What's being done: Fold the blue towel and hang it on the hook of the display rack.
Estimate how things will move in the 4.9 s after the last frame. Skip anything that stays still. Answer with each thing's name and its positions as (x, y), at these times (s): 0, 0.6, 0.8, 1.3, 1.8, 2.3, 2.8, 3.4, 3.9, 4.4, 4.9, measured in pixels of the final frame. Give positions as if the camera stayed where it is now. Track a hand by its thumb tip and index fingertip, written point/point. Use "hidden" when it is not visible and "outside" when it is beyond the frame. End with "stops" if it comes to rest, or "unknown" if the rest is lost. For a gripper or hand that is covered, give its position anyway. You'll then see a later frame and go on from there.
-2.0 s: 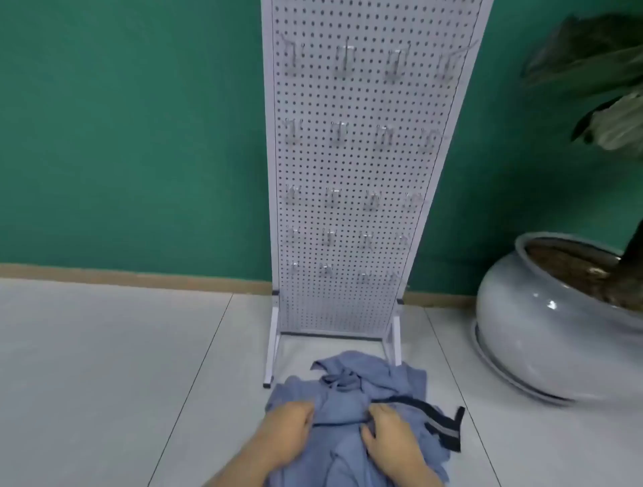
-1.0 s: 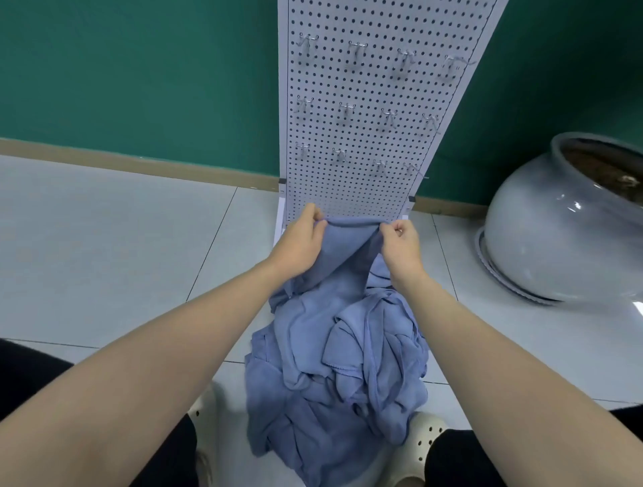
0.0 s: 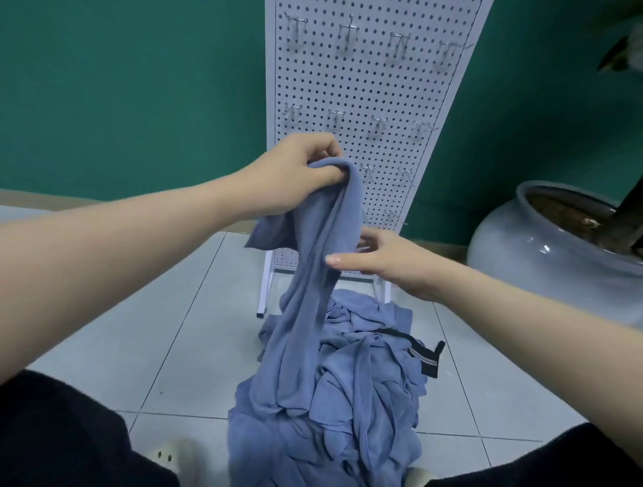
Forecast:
blue towel: (316, 251) (339, 267) (340, 258) (331, 263) (356, 247) (341, 255) (330, 241) (316, 248) (335, 255) (323, 253) (321, 253)
left hand: (344, 170)/(339, 175) (344, 260)/(345, 251) (349, 269)/(350, 258) (316, 208)/(326, 201) (296, 185)/(289, 182) (324, 182)/(323, 178) (343, 221)/(351, 219) (304, 176)/(313, 180) (278, 234)/(288, 232) (249, 180)/(257, 200) (270, 207)/(278, 185)
right hand: (326, 259)/(325, 246) (367, 200)/(352, 199) (368, 181)/(356, 180) (377, 165)/(369, 211) (385, 199)/(383, 211) (329, 223)/(325, 216) (348, 167)/(333, 171) (343, 231)/(338, 229) (378, 221)/(368, 209) (398, 210)/(404, 228) (398, 224)/(386, 214)

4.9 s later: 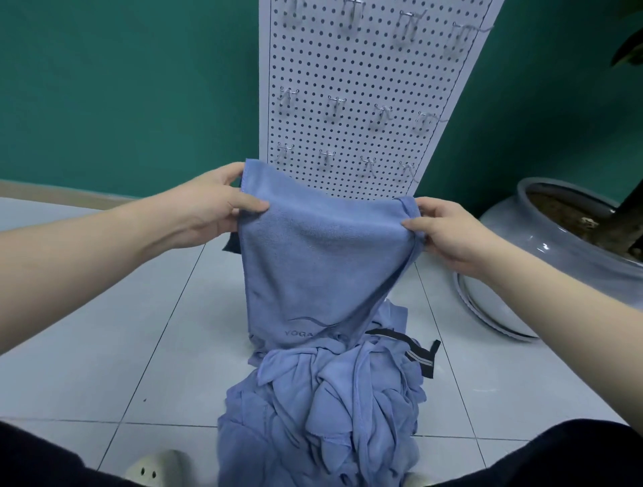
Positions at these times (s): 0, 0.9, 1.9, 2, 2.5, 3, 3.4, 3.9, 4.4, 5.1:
blue towel: (321, 256) (316, 259) (331, 253) (325, 249) (330, 225) (324, 260) (320, 250) (320, 261) (327, 248) (362, 250)
left hand: (266, 206)/(275, 180) (256, 179)/(253, 197) (249, 177)/(232, 198) (253, 165)/(235, 190) (245, 168)/(246, 164) (238, 184)/(234, 191) (253, 162)/(241, 176) (329, 175)/(318, 189) (326, 192)/(350, 186) (328, 234)/(332, 211)
right hand: (405, 225)/(393, 214) (411, 225)/(402, 238) (420, 193)/(417, 209) (422, 194)/(424, 210) (426, 188)/(423, 183) (411, 220)/(403, 222) (397, 208)/(393, 211) (347, 192)/(335, 206) (357, 173)/(353, 204) (397, 157)/(398, 192)

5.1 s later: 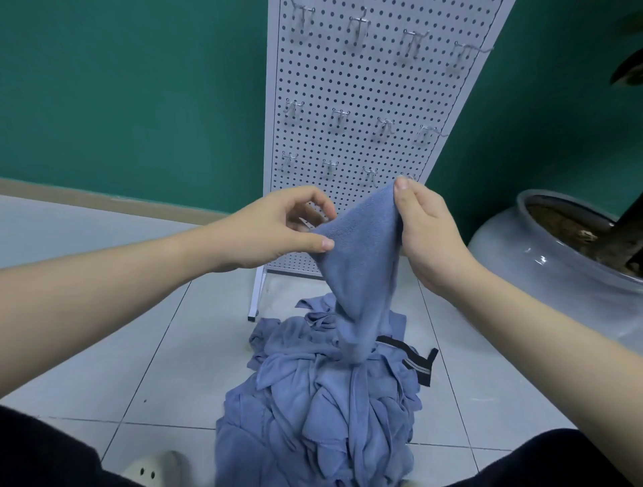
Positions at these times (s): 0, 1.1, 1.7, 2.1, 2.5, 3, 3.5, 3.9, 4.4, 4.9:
blue towel: (362, 263) (324, 263) (337, 274) (321, 258) (323, 241) (322, 247) (342, 223) (392, 193) (378, 229) (326, 254)
left hand: (329, 247)/(333, 225) (308, 197)/(291, 177) (335, 241)/(333, 216) (330, 220)/(321, 203) (334, 193)/(314, 202) (346, 201)/(330, 187) (352, 244)/(345, 235) (332, 276)/(330, 267) (351, 264)/(359, 252) (338, 241)/(346, 234)
right hand: (396, 175)/(397, 209) (381, 200)/(367, 209) (371, 199)/(359, 210) (354, 192)/(350, 216) (348, 193)/(336, 212) (340, 193)/(332, 197) (389, 152)/(368, 155) (469, 119)/(444, 119) (441, 157)/(420, 158) (408, 227)/(406, 200)

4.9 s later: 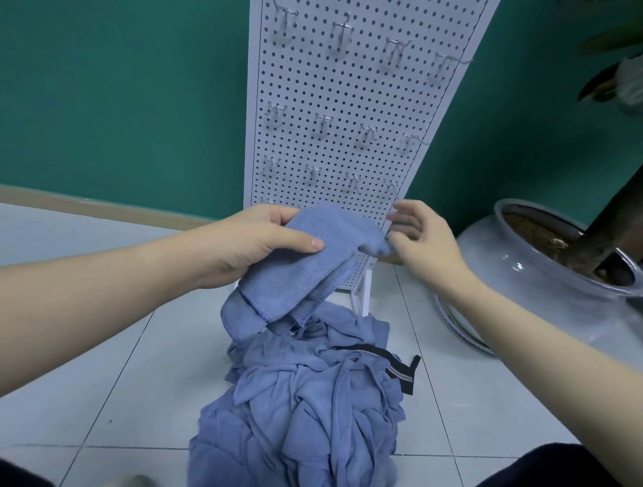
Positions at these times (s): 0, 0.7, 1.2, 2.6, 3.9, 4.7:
blue towel: (306, 263) (320, 267) (360, 276) (406, 236) (410, 266) (410, 266)
blue towel: hidden hidden hidden hidden (319, 367) (317, 278)
left hand: (320, 248)/(328, 240) (317, 237)/(303, 226) (355, 269)/(340, 260) (364, 244)/(370, 231) (298, 373)/(307, 378) (328, 229)/(333, 237)
right hand: (391, 234)/(389, 207) (359, 245)/(334, 222) (354, 257)/(378, 272) (395, 246)/(389, 247) (328, 381)/(339, 375) (327, 247)/(336, 259)

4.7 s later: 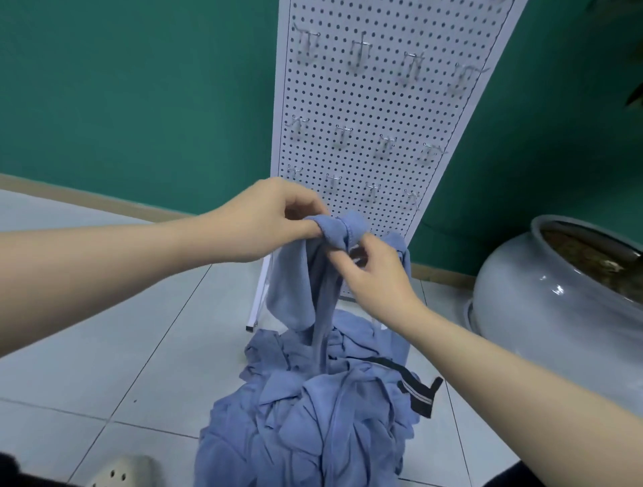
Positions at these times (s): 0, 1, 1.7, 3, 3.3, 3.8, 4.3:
blue towel: (313, 273) (341, 254) (333, 268) (308, 251) (304, 262) (311, 246) (315, 241)
left hand: (324, 226)/(328, 234) (299, 265)/(288, 294) (266, 295)/(270, 301) (227, 200)/(247, 199) (230, 192)/(241, 197) (230, 191)/(233, 186) (234, 190)/(232, 183)
right hand: (327, 245)/(335, 258) (370, 181)/(356, 178) (375, 209)/(367, 191) (410, 216)/(393, 224) (395, 213)/(383, 217) (405, 203)/(404, 215) (419, 195)/(411, 200)

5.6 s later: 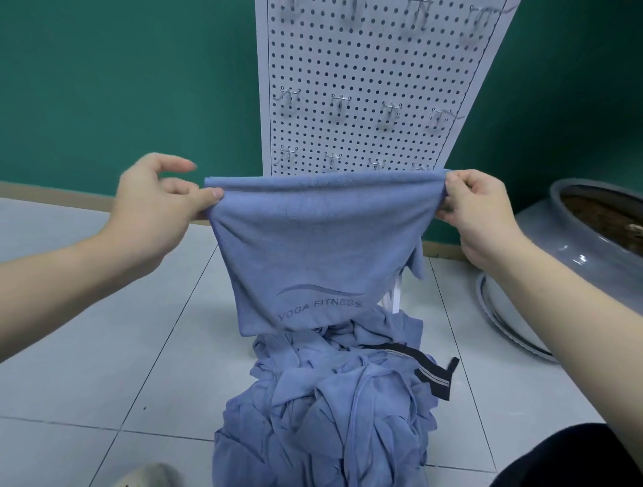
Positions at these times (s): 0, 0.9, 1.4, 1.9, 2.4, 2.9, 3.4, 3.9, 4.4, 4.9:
blue towel: (320, 249) (289, 300) (292, 309) (300, 304) (333, 263) (293, 264) (298, 260) (285, 256) (307, 258) (318, 263)
left hand: (217, 192)/(196, 172) (264, 228)/(250, 240) (298, 246)/(300, 249) (294, 244)/(301, 217) (289, 222)/(291, 231) (262, 164)/(253, 175) (290, 211)/(294, 192) (288, 221)/(291, 204) (303, 233)/(310, 227) (338, 243)/(340, 237)
right hand: (450, 174)/(437, 183) (333, 246)/(334, 246) (309, 245)/(305, 250) (324, 233)/(312, 247) (399, 187)/(389, 201) (349, 187)/(324, 202) (344, 188)/(325, 202) (313, 203)/(298, 235) (324, 209)/(311, 233) (332, 188)/(318, 197)

